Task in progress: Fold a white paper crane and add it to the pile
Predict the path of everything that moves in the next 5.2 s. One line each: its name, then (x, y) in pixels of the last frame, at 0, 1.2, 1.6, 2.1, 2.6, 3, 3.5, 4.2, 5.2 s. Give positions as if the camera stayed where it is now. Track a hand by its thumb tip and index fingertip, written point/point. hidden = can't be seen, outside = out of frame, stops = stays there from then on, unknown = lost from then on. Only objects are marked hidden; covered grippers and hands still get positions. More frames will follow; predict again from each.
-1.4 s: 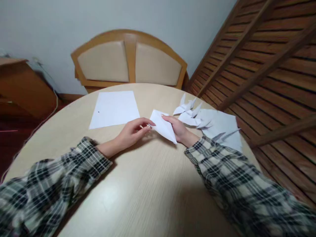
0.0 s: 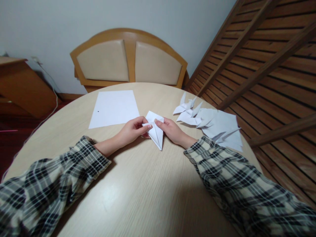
left hand: (152, 127)/(148, 129) (151, 125)/(145, 125) (151, 125)/(144, 126) (151, 125)/(144, 125) (151, 126)/(144, 126) (151, 126)/(143, 125) (151, 127)/(143, 123) (152, 125)/(147, 119) (153, 125)/(149, 134)

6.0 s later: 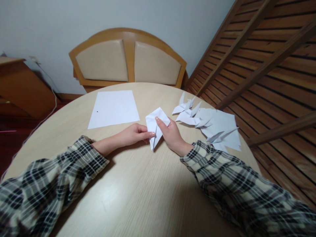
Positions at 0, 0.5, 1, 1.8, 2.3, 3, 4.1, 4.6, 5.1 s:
partly folded white origami paper: (156, 127) (156, 124) (159, 121) (161, 119) stops
left hand: (155, 135)/(150, 143) (157, 134)/(152, 144) (158, 137)/(157, 145) (159, 138)/(157, 143) (159, 138)/(155, 143) (158, 132)/(157, 141) (157, 131)/(157, 142) (158, 134)/(153, 142) (157, 131)/(156, 144)

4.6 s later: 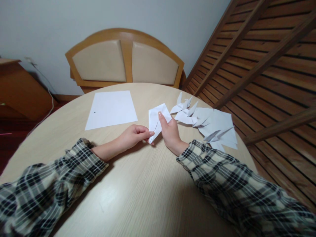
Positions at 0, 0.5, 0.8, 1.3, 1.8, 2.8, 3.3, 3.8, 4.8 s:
partly folded white origami paper: (157, 120) (157, 119) (157, 118) (153, 124) (153, 125) (154, 129) (153, 130) (154, 129) (158, 125)
left hand: (155, 134)/(151, 142) (155, 131)/(153, 145) (154, 130)/(149, 142) (152, 128)/(149, 143) (152, 128)/(146, 145) (153, 128)/(145, 145) (150, 123)/(145, 137) (153, 126)/(148, 139) (159, 142)/(153, 147)

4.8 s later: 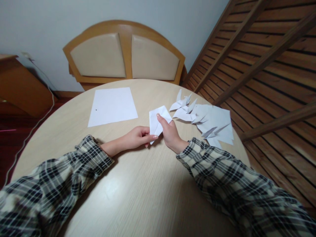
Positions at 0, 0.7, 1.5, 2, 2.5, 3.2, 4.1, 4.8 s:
partly folded white origami paper: (157, 122) (159, 120) (161, 116) (160, 116) (151, 123) (149, 125) (151, 130) (147, 131)
left hand: (158, 138)/(153, 142) (158, 138)/(151, 144) (158, 134)/(155, 142) (158, 135)/(152, 145) (155, 127)/(156, 138) (151, 123)/(152, 126) (146, 123)/(147, 127) (143, 122)/(142, 127)
right hand: (158, 115)/(154, 118) (160, 113)/(157, 115) (162, 111)/(158, 115) (163, 110)/(159, 114) (156, 116)/(153, 121) (153, 121)/(151, 119) (155, 121)/(153, 119) (156, 125)/(147, 123)

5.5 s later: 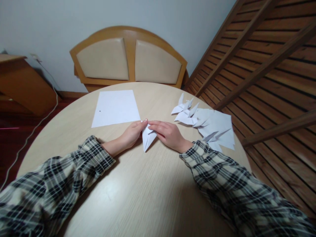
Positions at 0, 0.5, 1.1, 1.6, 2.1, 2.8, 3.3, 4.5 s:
partly folded white origami paper: (149, 135) (148, 132) (148, 133) (147, 135) (148, 136) (148, 134) (149, 120) (154, 120)
left hand: (150, 121)/(150, 128) (149, 121)/(148, 129) (148, 121)/(148, 126) (150, 125)/(148, 127) (149, 124)/(147, 129) (144, 117)/(145, 128) (151, 125)/(152, 125) (152, 128)/(150, 121)
right hand: (156, 132)/(147, 129) (154, 123)/(157, 127) (153, 124)/(158, 133) (152, 126)/(157, 135) (150, 126)/(157, 134) (154, 119)/(157, 129) (157, 117)/(160, 118) (162, 113)/(161, 118)

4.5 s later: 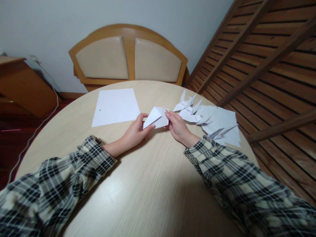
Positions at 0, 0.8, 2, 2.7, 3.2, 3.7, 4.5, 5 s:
left hand: (155, 126)/(152, 119) (152, 122)/(151, 123) (155, 129)/(154, 120) (150, 120)/(151, 124) (152, 121)/(152, 126) (153, 122)/(153, 127) (154, 123)/(154, 124) (153, 124)/(152, 121)
right hand: (165, 111)/(163, 116) (163, 115)/(164, 111) (164, 117)/(161, 113) (152, 128)/(153, 125) (152, 127)/(154, 126) (154, 125)/(155, 127) (159, 121)/(156, 122) (167, 116)/(164, 117)

